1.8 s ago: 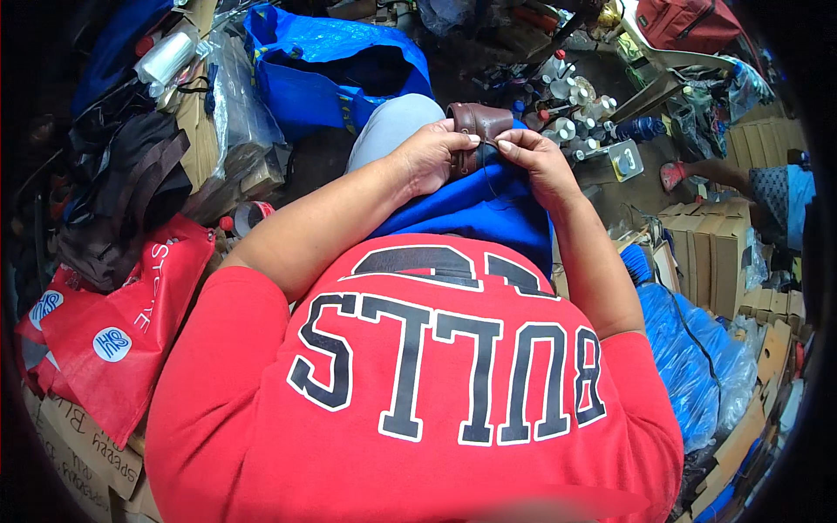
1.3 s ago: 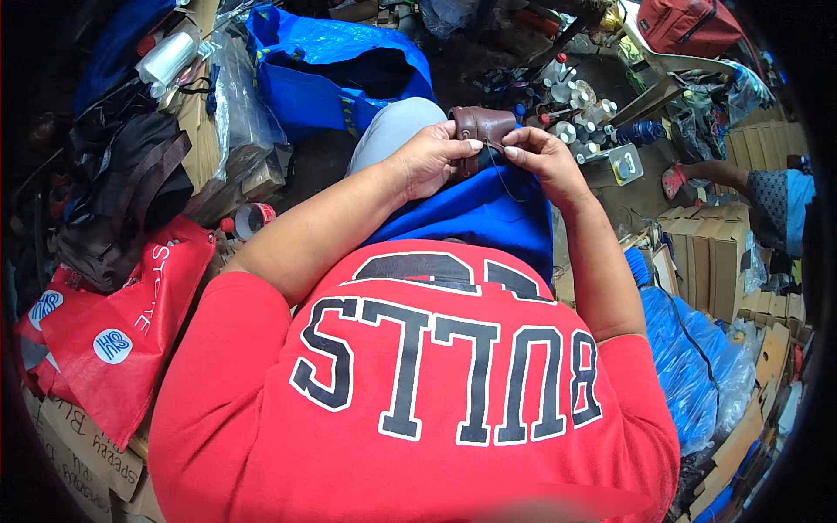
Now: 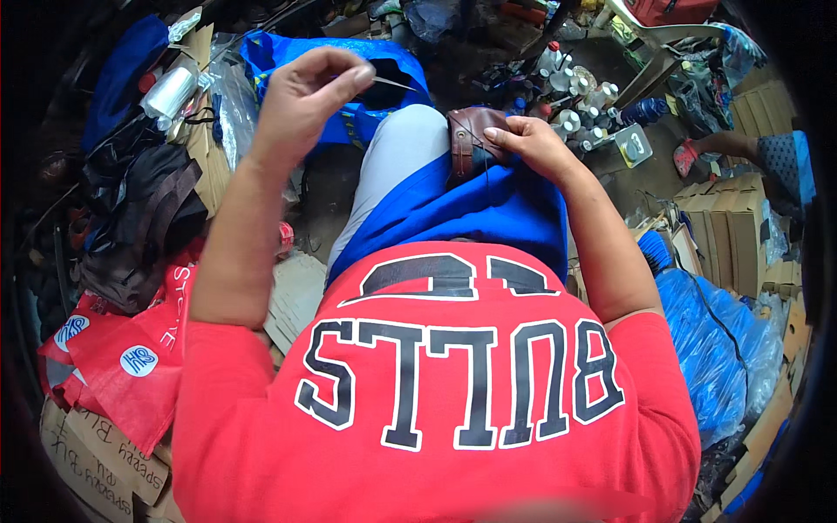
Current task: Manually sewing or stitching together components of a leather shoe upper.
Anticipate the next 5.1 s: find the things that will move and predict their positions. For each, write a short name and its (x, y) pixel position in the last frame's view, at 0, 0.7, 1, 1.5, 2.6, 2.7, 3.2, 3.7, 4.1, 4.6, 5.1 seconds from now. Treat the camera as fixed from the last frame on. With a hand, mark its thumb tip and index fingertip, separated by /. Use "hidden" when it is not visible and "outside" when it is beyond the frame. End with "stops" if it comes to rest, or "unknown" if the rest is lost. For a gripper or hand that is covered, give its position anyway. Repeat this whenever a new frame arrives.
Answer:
brown leather shoe upper: (475, 137) (475, 134) (476, 136) (456, 145) (476, 139) (476, 138) (474, 138) (468, 137) (468, 137) (474, 142) (475, 143)
sewing needle with dark thread: hidden hidden hidden (500, 99) (711, 161) (721, 170) (544, 127) (506, 130) hidden hidden hidden
left hand: (368, 84)/(373, 87) (338, 97)/(334, 96) (463, 124)/(469, 132) (438, 127)/(461, 123) (466, 113)/(491, 120) (463, 113)/(491, 118) (470, 127)/(498, 123) (465, 122)/(485, 121) (460, 111)/(480, 120) (469, 121)/(484, 127) (476, 125)/(490, 131)
right hand: (486, 133)/(487, 141) (515, 129)/(509, 117) (501, 139)/(499, 111) (509, 114)/(508, 87) (718, 165)/(713, 158) (718, 166)/(713, 156) (555, 133)/(548, 123) (513, 137)/(503, 129) (499, 146)/(483, 139) (490, 156)/(472, 145) (507, 141)/(505, 124)

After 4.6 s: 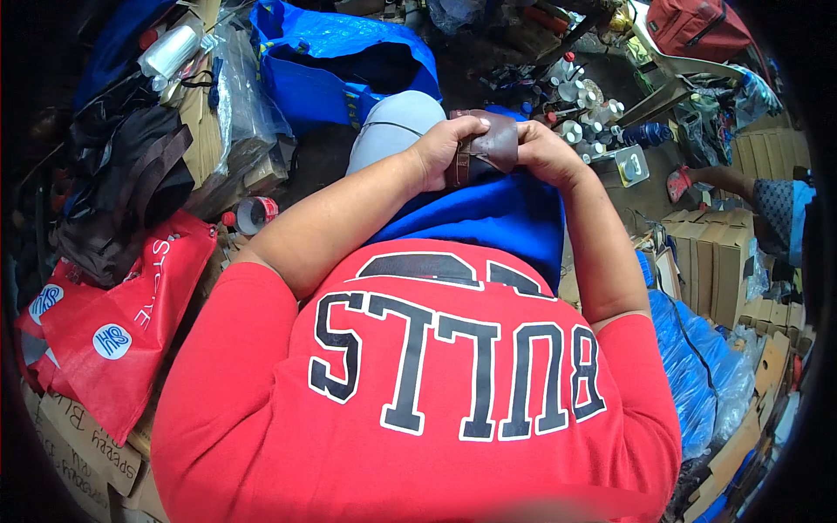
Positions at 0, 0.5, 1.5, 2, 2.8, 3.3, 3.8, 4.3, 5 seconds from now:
sewing needle with dark thread: hidden hidden hidden hidden hidden (510, 180) (508, 172) (498, 170) (494, 169)
left hand: (482, 120)/(494, 128) (488, 125)/(500, 133) (418, 128)/(406, 137) (432, 82)/(443, 105) unknown
right hand: (497, 158)/(480, 144) (517, 147)/(517, 129) (742, 238)/(739, 221) (619, 201)/(627, 197) (509, 161)/(517, 171) (527, 191)/(525, 179) (525, 181)/(522, 174) (513, 181)/(506, 172) (507, 184)/(504, 167)

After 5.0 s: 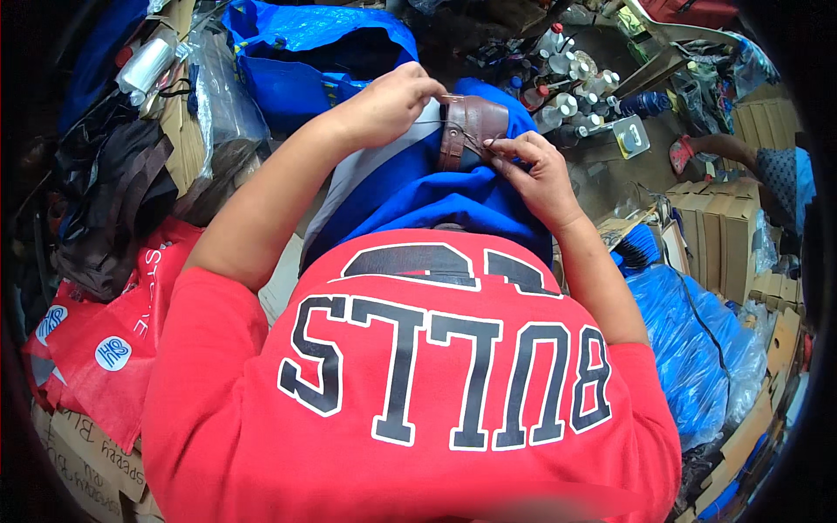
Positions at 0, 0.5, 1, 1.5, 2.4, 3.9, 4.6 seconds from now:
sewing needle with dark thread: (432, 122) (456, 129) (458, 133) (460, 137) hidden hidden hidden
left hand: (430, 111)/(446, 98) (440, 124)/(454, 119) (445, 132)/(455, 129) (444, 134)/(454, 131) (460, 139)/(463, 133) (363, 81)/(372, 86) (299, 94)/(306, 67)
right hand: (497, 162)/(491, 144) (499, 146)/(487, 140) (499, 149)/(488, 144) (491, 152)/(479, 139) (476, 144)/(477, 138) (562, 101)/(549, 111) (599, 156)/(602, 148)

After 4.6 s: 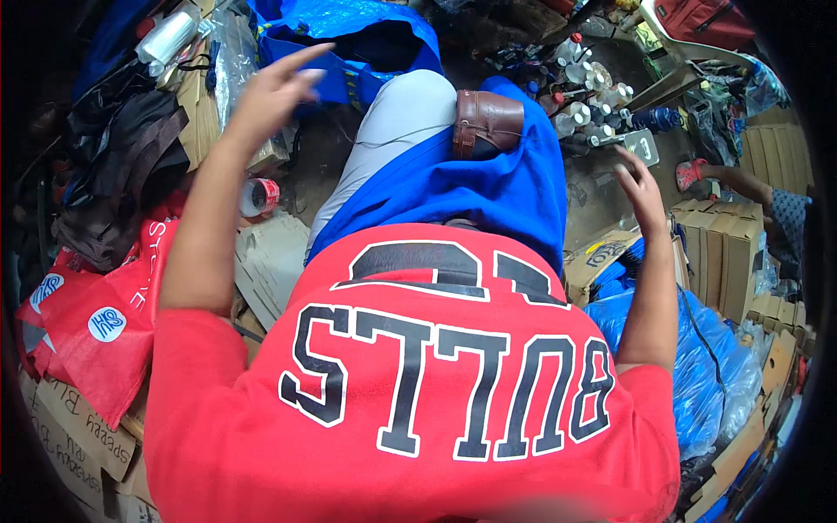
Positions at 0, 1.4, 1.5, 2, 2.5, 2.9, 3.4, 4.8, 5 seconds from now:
sewing needle with dark thread: hidden (513, 149) (514, 149) (507, 150) (500, 144) (497, 143) (501, 146) (493, 145) (491, 140)
left hand: (319, 79)/(328, 53) (475, 133)/(486, 98) (475, 133)/(487, 98) (480, 134)/(489, 99) (442, 101)/(470, 84) (457, 131)/(467, 124) (464, 134)/(474, 128) (464, 142)/(475, 131) (456, 133)/(474, 127)
right hand: (609, 162)/(612, 155) (529, 156)/(527, 148) (529, 156)/(527, 148) (522, 157)/(517, 148) (517, 154)/(525, 149) (518, 156)/(510, 144) (528, 156)/(510, 145) (504, 159)/(499, 142) (507, 149)/(500, 136)

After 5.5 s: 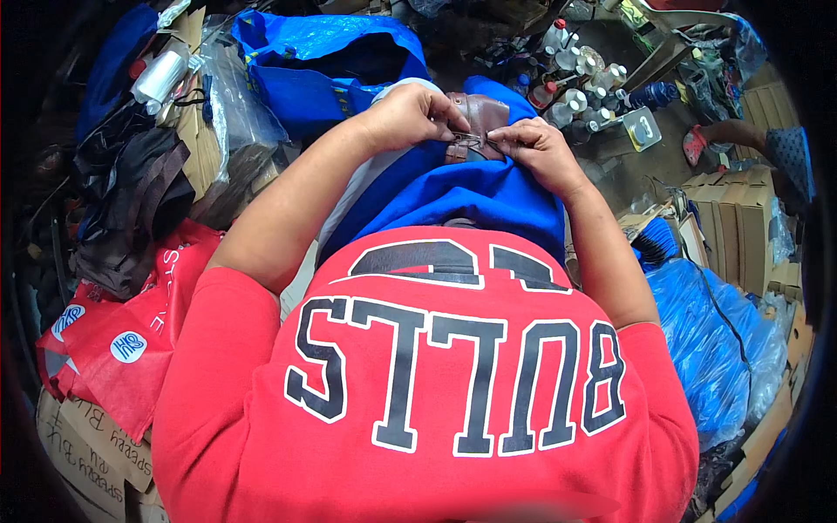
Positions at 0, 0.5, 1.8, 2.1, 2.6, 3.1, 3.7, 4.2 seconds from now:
sewing needle with dark thread: (464, 135) (449, 125) (470, 142) (476, 141) (493, 134) (561, 143) hidden hidden
sewing needle with dark thread: (484, 140) (482, 137) (489, 147) (488, 143) (454, 127) (351, 114) hidden hidden
left hand: (444, 140)/(464, 128) (431, 125)/(449, 120) (454, 141)/(464, 134) (464, 144)/(465, 135) (451, 133)/(451, 124) (331, 120)/(337, 116) (342, 112)/(324, 110) (365, 91)/(364, 57)
right hand: (501, 147)/(493, 137) (506, 148)/(495, 136) (503, 156)/(493, 138) (492, 154)/(491, 140) (509, 140)/(508, 138) (573, 154)/(569, 147) (572, 144)/(573, 143) (571, 132)/(573, 105)

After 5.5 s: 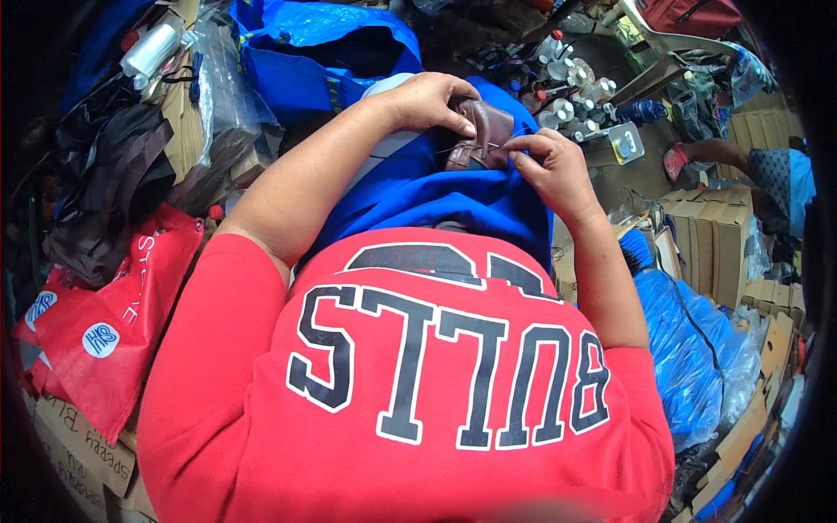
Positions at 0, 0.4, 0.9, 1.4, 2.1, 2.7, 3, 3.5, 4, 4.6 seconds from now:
sewing needle with dark thread: (497, 145) (491, 145) (480, 144) (487, 142) (477, 141) (481, 148) (454, 134) (401, 110) (343, 88) (384, 93)
left hand: (470, 135)/(475, 101) (470, 135)/(476, 103) (426, 106)/(457, 89) (440, 126)/(454, 122) (446, 130)/(456, 127) (454, 142)/(458, 135) (461, 142)/(463, 135) (440, 129)/(450, 127) (334, 93)/(336, 89) (367, 93)/(371, 92)
right hand: (515, 155)/(511, 146) (508, 153)/(501, 144) (499, 157)/(495, 144) (505, 147)/(494, 144) (493, 149)/(484, 142) (487, 162)/(484, 141) (481, 148)/(481, 141) (498, 149)/(493, 146) (564, 133)/(559, 133) (591, 110)/(571, 106)

